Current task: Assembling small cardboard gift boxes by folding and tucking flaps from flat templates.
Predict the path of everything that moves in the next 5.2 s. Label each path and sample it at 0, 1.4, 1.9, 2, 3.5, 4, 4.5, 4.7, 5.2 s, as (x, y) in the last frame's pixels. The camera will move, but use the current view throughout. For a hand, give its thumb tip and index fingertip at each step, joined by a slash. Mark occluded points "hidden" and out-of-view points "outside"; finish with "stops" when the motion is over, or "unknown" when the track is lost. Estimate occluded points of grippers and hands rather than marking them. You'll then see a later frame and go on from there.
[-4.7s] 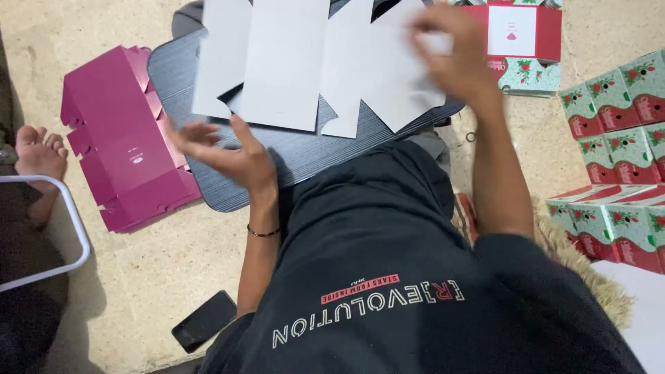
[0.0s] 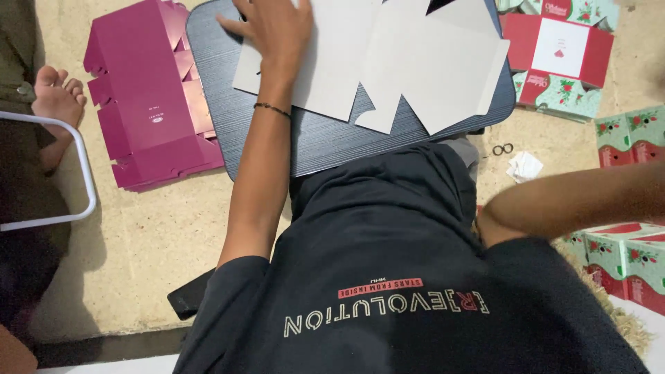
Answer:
red and mint floral gift box template with white inside: (364, 52) (298, 49) (298, 50) (298, 51) (300, 50) (301, 50) (302, 50) (308, 46) (401, 11)
left hand: (296, 0)/outside (403, 48)/(397, 5) (402, 47)/(397, 6) (402, 48)/(397, 5) (399, 47)/(393, 4) (399, 47)/(393, 4) (368, 31)/(386, 12) (376, 22)/(394, 16) outside
right hand: (582, 32)/(578, 42) (394, 108)/(417, 67) (392, 128)/(401, 41) (392, 123)/(404, 37) (401, 111)/(410, 33) (409, 82)/(415, 27) (414, 70)/(418, 25) (411, 71)/(422, 25) (470, 26)/(472, 28)

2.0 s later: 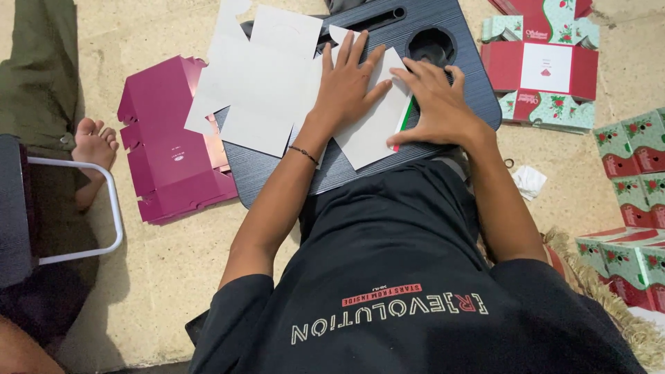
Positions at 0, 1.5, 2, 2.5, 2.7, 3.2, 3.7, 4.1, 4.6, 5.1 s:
red and mint floral gift box template with white inside: (299, 89) (301, 89) (302, 89) (303, 88) (307, 84) (386, 50) (360, 70) (395, 52) (353, 107) (345, 104)
left hand: (391, 80)/(383, 45) (389, 79)/(380, 44) (389, 79)/(380, 45) (360, 68)/(375, 51) (366, 60)/(381, 55) (356, 39)/(356, 20) (347, 60)/(340, 45) (371, 63)/(371, 53) (398, 100)/(394, 68) (396, 92)/(393, 66)
right hand: (387, 146)/(391, 71) (394, 134)/(397, 68) (400, 109)/(400, 62) (403, 98)/(403, 60) (400, 99)/(406, 60) (448, 57)/(451, 59) (379, 137)/(382, 152) (472, 62)/(467, 53) (483, 115)/(478, 43) (434, 78)/(438, 43)

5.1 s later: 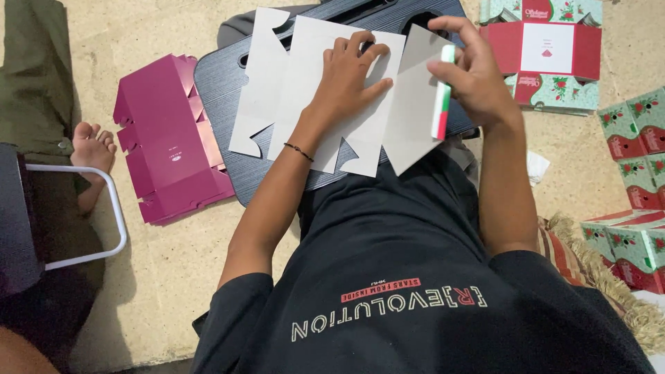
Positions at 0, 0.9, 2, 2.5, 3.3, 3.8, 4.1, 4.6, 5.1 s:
red and mint floral gift box template with white inside: (338, 96) (321, 103) (323, 98) (322, 95) (321, 94) (319, 96) (317, 94) (363, 68) (358, 75)
left hand: (389, 80)/(386, 54) (334, 64)/(333, 43) (342, 45)/(332, 47) (341, 39)/(338, 38) (368, 51)/(364, 46) (370, 51)/(367, 45) (373, 57)/(369, 49) (341, 24)/(341, 20) (357, 52)/(342, 34)
right hand: (427, 64)/(431, 27) (357, 121)/(354, 80) (372, 102)/(386, 56) (377, 101)/(395, 47) (389, 79)/(385, 48) (386, 85)/(382, 51) (373, 96)/(389, 40) (445, 46)/(444, 22) (367, 166)/(351, 141)

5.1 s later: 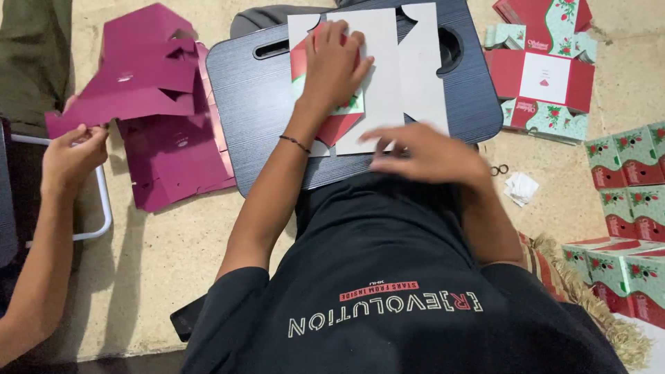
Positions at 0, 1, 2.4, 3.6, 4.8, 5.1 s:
red and mint floral gift box template with white inside: (369, 81) (343, 89) (345, 91) (363, 71) (354, 93) (356, 88)
left hand: (371, 59)/(357, 40) (389, 66)/(392, 48) (391, 70)/(393, 50) (284, 23)/(287, 26) (326, 41)/(316, 55) (325, 38)/(317, 48)
right hand: (373, 169)/(359, 144) (381, 116)/(375, 109) (403, 74)/(422, 41) (442, 98)/(452, 38) (370, 190)/(335, 155) (390, 111)/(379, 81)

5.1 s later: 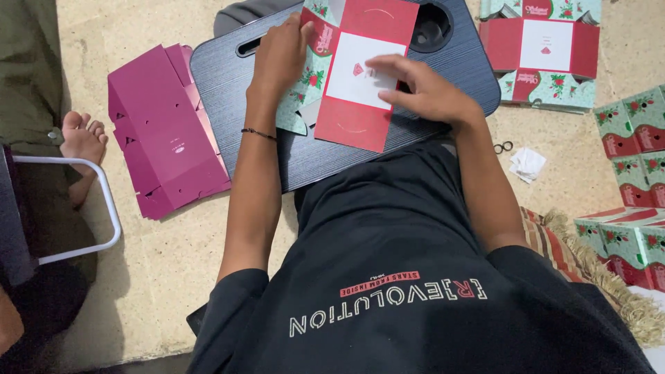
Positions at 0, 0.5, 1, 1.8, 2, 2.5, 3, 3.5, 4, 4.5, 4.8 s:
red and mint floral gift box template with white inside: (345, 75) (346, 79) (346, 78) (345, 72) (348, 57) (357, 61) (356, 48) (404, 51) (397, 46) stops
left hand: (309, 25)/(302, 36) (312, 27)/(301, 40) (312, 26)/(303, 43) (307, 21)/(301, 39) (297, 9)/(289, 20) (310, 21)/(304, 31) outside/(302, 10) (382, 77)/(367, 59) (378, 90)/(364, 53) stops
right hand: (381, 95)/(367, 65) (382, 82)/(375, 58) (384, 85)/(378, 57) (382, 93)/(373, 72) (387, 74)/(389, 47) (359, 153)/(347, 96) (438, 45)/(428, 35) (497, 13)/outside (409, 110)/(411, 93) (372, 144)/(367, 142) (379, 108)/(380, 112)

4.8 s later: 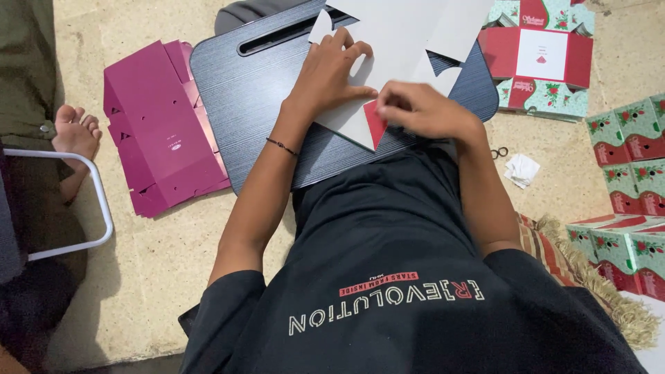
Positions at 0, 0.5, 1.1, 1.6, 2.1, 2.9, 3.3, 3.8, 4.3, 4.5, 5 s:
red and mint floral gift box template with white inside: (397, 54) (398, 55) (398, 57) (399, 58) (397, 64) (395, 64) (395, 62) (395, 63) (394, 63) (395, 63) (391, 71)
right hand: (379, 111)/(379, 115) (380, 117)/(391, 128) (383, 109)/(395, 121) (381, 124)/(395, 135) (374, 141)/(380, 153) (405, 103)/(405, 99) (411, 99)/(402, 90) (404, 104)/(397, 109) (391, 102)/(387, 112) (407, 82)/(400, 89) (373, 128)/(364, 128)

